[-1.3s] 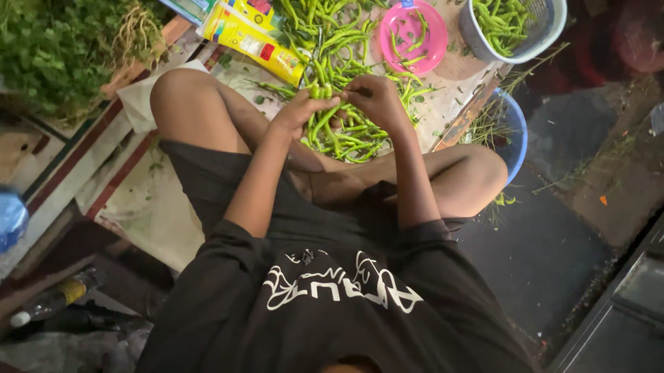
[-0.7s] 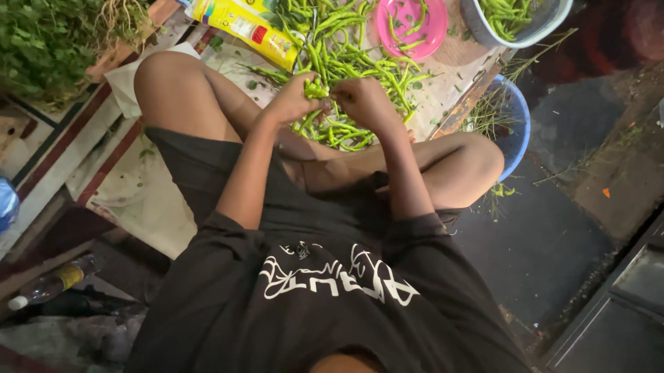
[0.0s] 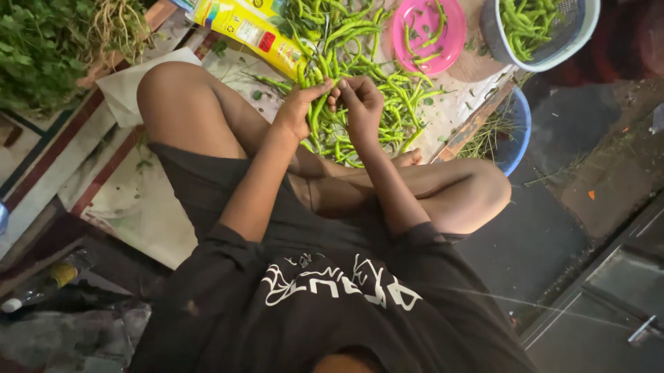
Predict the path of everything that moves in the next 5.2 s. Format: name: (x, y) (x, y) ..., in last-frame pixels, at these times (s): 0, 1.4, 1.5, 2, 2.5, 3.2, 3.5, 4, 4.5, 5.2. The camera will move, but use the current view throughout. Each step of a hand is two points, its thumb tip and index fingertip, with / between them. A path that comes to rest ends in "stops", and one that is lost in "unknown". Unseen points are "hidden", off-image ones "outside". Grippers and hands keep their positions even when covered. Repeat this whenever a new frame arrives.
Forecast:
large bunch of green chilies: (313, 87) (296, 90) (297, 91) (328, 107) (315, 95) (316, 99) (321, 90) (323, 90) (333, 101) (305, 91)
left hand: (329, 83)/(329, 83) (312, 84)/(307, 84) (316, 83)/(312, 80) (344, 116)/(345, 100) (330, 92)/(325, 81) (328, 95)/(328, 90) (335, 97)/(328, 72) (338, 103)/(323, 56) (348, 112)/(329, 59) (317, 85)/(304, 58)
right hand: (342, 83)/(341, 87) (341, 77)/(347, 67) (352, 91)/(355, 81) (355, 126)/(356, 121) (359, 97)/(362, 90) (381, 101)/(384, 95) (377, 103)/(382, 97) (358, 114)/(356, 95) (362, 106)/(365, 106) (334, 121)/(347, 121)

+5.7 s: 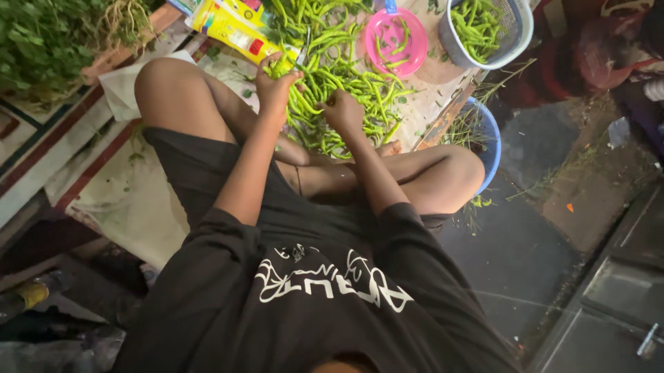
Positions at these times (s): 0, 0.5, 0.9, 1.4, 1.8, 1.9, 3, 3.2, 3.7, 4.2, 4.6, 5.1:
large bunch of green chilies: (284, 74) (287, 68) (285, 69) (305, 75) (320, 87) (323, 88) (287, 77) (277, 76) (282, 62) (325, 90) (318, 89) (295, 85)
left hand: (296, 72)/(281, 54) (304, 73)/(292, 51) (301, 74)/(289, 53) (313, 81)/(313, 53) (331, 97)/(330, 72) (335, 99)/(333, 75) (292, 66)/(292, 60) (283, 61)/(267, 46) (297, 72)/(284, 46) (328, 104)/(333, 67) (326, 100)/(330, 79) (307, 70)/(301, 59)
right hand: (322, 107)/(331, 104) (328, 102)/(335, 95) (330, 111)/(339, 101) (339, 96)/(343, 92) (334, 98)/(345, 97) (337, 96)/(342, 94) (342, 87)/(351, 78) (316, 112)/(326, 107) (331, 100)/(333, 101) (331, 109)/(336, 113) (336, 94)/(341, 92) (353, 85)/(356, 71)

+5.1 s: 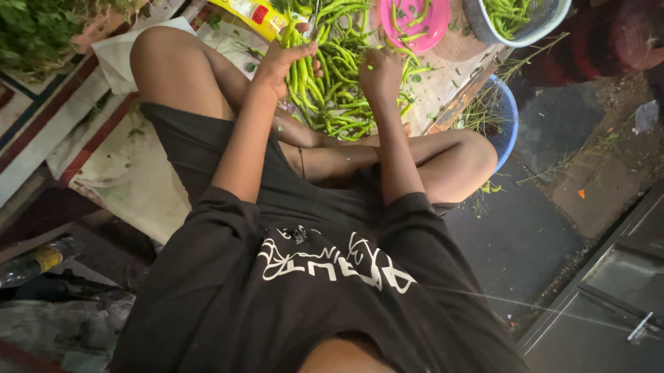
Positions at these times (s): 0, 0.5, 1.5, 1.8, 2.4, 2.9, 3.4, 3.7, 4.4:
large bunch of green chilies: (299, 62) (294, 57) (322, 66) (323, 65) (309, 63) (307, 57) (318, 54) (310, 48) (312, 66)
left hand: (313, 45)/(307, 33) (311, 49)/(297, 28) (338, 84)/(329, 24) (339, 84)/(330, 22) (327, 62)/(310, 28) (321, 63)/(316, 30) (338, 65)/(332, 32) (332, 54)/(316, 19) (324, 57)/(322, 47)
right hand: (362, 64)/(366, 48) (344, 73)/(349, 70) (343, 66)/(340, 65) (343, 64)/(344, 67) (347, 63)/(353, 61) (356, 59)/(354, 53) (343, 57)/(351, 60) (336, 61)/(336, 71) (336, 73)/(336, 69)

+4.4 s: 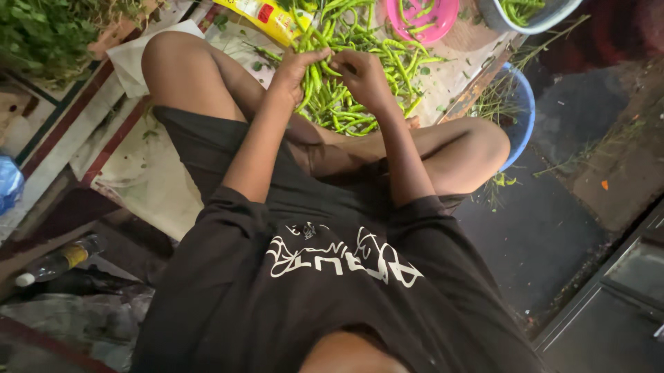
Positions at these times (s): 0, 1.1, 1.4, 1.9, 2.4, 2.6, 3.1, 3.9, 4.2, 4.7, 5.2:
large bunch of green chilies: (312, 60) (315, 52) (319, 55) (322, 63) (326, 69) (324, 67) (324, 59) (325, 58) (371, 42) (493, 60) hidden
left hand: (323, 51)/(322, 41) (328, 52)/(314, 26) (333, 62)/(319, 25) (334, 85)/(327, 34) (332, 90)/(334, 45) (337, 83)/(332, 45) (334, 60)/(327, 41) (340, 39)/(319, 24) (391, 34)/outside (444, 72)/(444, 32) (249, 108)/(244, 91)
right hand: (335, 66)/(335, 63) (338, 62)/(337, 74) (337, 69)/(343, 74) (346, 67)/(350, 60) (353, 89)/(353, 87) (353, 72)/(355, 72) (355, 54)/(358, 38) (342, 52)/(322, 53) (364, 56)/(346, 51) (531, 55)/(506, 38) (522, 41)/(496, 34)

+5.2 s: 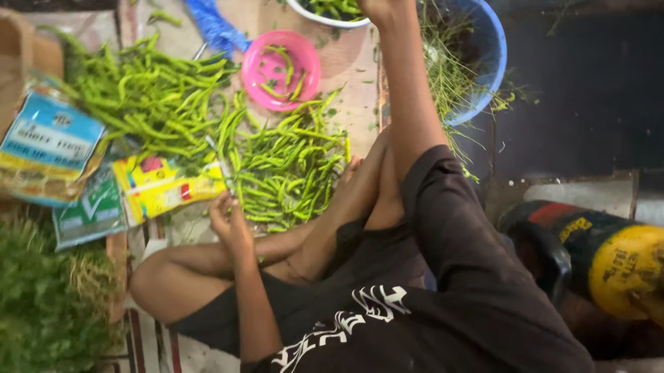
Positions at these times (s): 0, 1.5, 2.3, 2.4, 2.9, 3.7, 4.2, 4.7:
curved green chili: hidden (263, 121) (271, 145) (273, 151) hidden hidden hidden hidden
small bunch of green chilies: hidden hidden hidden hidden hidden (218, 156) (253, 149) (244, 154)
left hand: (237, 203)/(226, 195) (269, 160)/(290, 168) (255, 157)/(263, 163) (252, 155)/(260, 163) (234, 162)/(240, 173) (221, 156)/(213, 153) (260, 148)/(262, 151) (253, 148)/(259, 150)
right hand: outside (266, 132)/(266, 131) (252, 155)/(251, 147) (251, 154)/(250, 148) (320, 21)/(323, 22) (254, 142)/(252, 138) (254, 142)/(256, 141) (242, 149)/(248, 142)

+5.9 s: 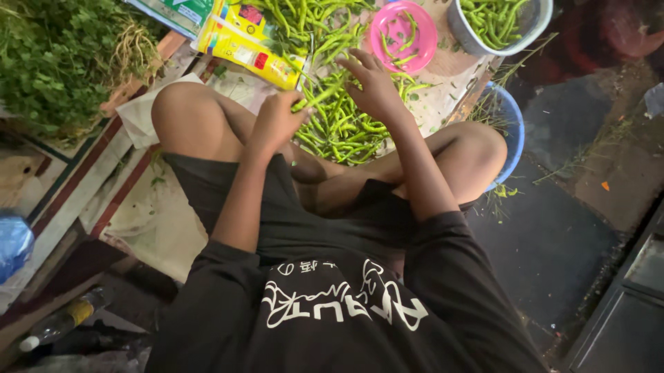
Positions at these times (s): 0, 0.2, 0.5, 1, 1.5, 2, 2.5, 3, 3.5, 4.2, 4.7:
small bunch of green chilies: (314, 99) (318, 95) (322, 103) (322, 104) (275, 79) (302, 90) (304, 99) (311, 100) (295, 126) (290, 114) (289, 114)
left hand: (310, 107)/(303, 98) (305, 104)/(297, 95) (320, 114)/(306, 107) (333, 107)/(322, 105) (292, 64)/(280, 78) (312, 79)/(317, 85) (325, 105)/(323, 109) (329, 99)/(328, 105) (314, 118)/(310, 118) (311, 98)/(311, 112) (298, 83)/(300, 91)
right hand: (348, 86)/(342, 63) (352, 94)/(351, 81) (352, 96)/(356, 96) (335, 108)/(348, 103) (342, 78)/(345, 77) (314, 92)/(316, 106) (328, 106)/(331, 100) (329, 101)/(334, 103) (321, 120)/(320, 124) (317, 102)/(322, 109) (322, 96)/(329, 70)

